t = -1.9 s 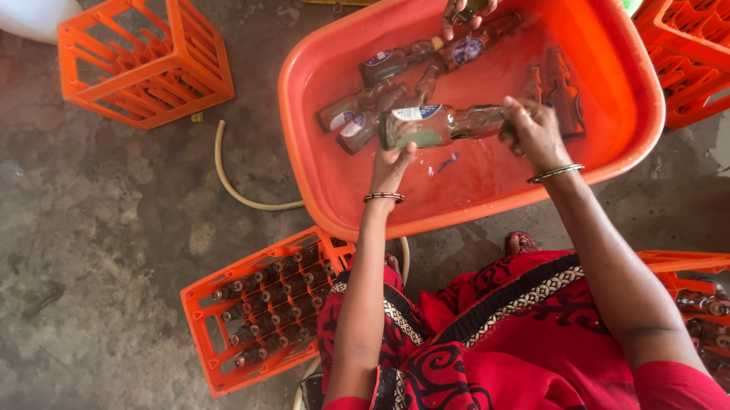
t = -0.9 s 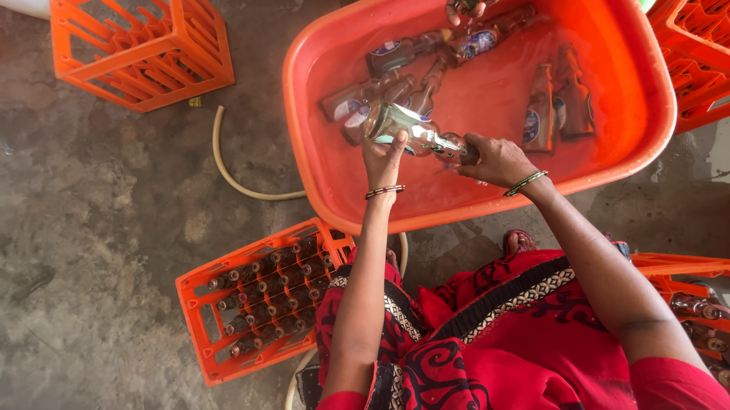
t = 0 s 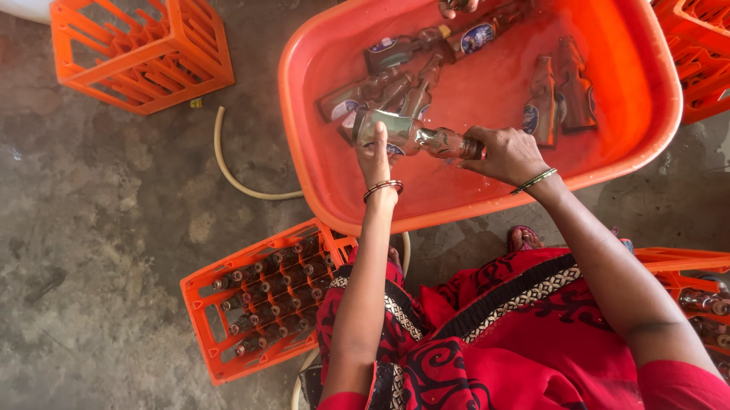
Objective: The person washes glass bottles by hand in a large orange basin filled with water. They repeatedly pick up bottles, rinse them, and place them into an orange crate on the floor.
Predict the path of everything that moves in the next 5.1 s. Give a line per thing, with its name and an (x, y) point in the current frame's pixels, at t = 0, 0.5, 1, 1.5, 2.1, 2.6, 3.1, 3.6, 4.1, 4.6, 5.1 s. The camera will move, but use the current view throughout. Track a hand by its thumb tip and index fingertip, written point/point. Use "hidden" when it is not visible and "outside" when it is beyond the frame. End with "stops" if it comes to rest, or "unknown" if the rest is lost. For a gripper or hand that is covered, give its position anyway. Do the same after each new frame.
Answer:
clear glass soda bottle with blue label: (415, 137) (412, 134) (408, 128) (392, 146) (394, 147) (434, 65) (302, 227) (325, 235) (345, 236) (334, 240) (317, 245)
clear glass soda bottle with blue label: (422, 89) (422, 89) (422, 89) (422, 89) (422, 89) (422, 89) (422, 89) (422, 89) (422, 89) (422, 89) (436, 95)
left hand: (379, 125)/(374, 121) (391, 127)/(374, 113) (402, 137)/(368, 108) (398, 130)/(376, 128) (385, 129)/(381, 134) (430, 124)/(427, 116) (505, 163)/(502, 162) (533, 174)/(528, 168) (514, 185)/(507, 175) (516, 185)/(506, 170) (503, 191)/(492, 172)
right hand: (461, 166)/(470, 140) (461, 168)/(471, 143) (443, 188)/(459, 162) (477, 151)/(491, 144) (432, 173)/(427, 132) (444, 102)/(447, 121) (355, 222)/(341, 186) (346, 220)/(333, 212) (349, 235)/(353, 230) (298, 250)/(295, 245) (464, 96)/(433, 66)

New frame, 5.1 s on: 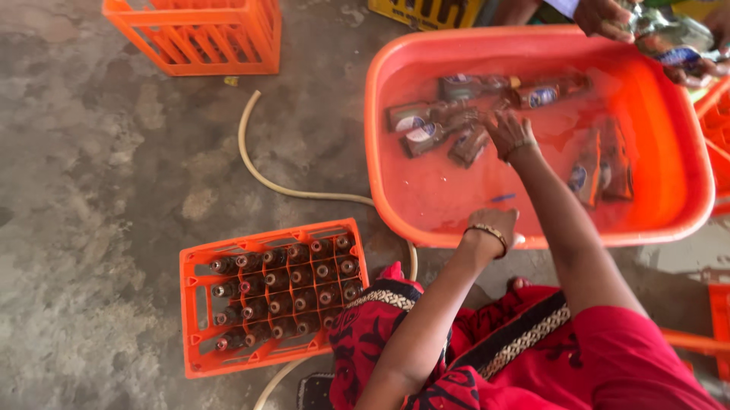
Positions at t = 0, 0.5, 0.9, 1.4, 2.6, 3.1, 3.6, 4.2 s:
clear glass soda bottle with blue label: (477, 138) (467, 165) (481, 173) (474, 178) (500, 167) (504, 168) (507, 159) (485, 165)
left hand: (520, 237)/(511, 218) (502, 228)/(489, 209) (491, 193)/(476, 154) (441, 138)/(440, 141) (498, 218)/(471, 179) (489, 211)/(475, 175) (477, 175)/(447, 143) (428, 143)/(409, 143)
right hand: (498, 146)/(477, 113) (473, 184)/(473, 141) (499, 182)/(497, 157) (498, 197)/(504, 167) (494, 171)/(515, 152) (515, 172)/(508, 147) (551, 150)/(539, 148) (515, 187)/(526, 166)

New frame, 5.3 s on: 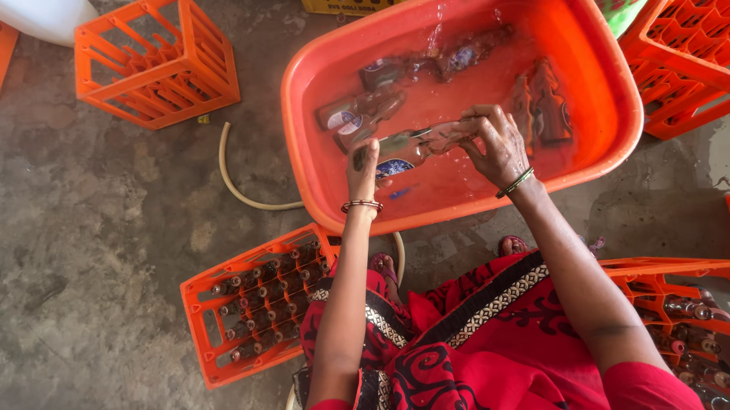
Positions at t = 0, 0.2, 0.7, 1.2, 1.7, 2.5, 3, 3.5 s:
left hand: (373, 142)/(372, 141) (381, 143)/(375, 138) (374, 142)/(367, 136) (380, 143)/(356, 125) (386, 144)/(356, 123) (398, 149)/(365, 121) stops

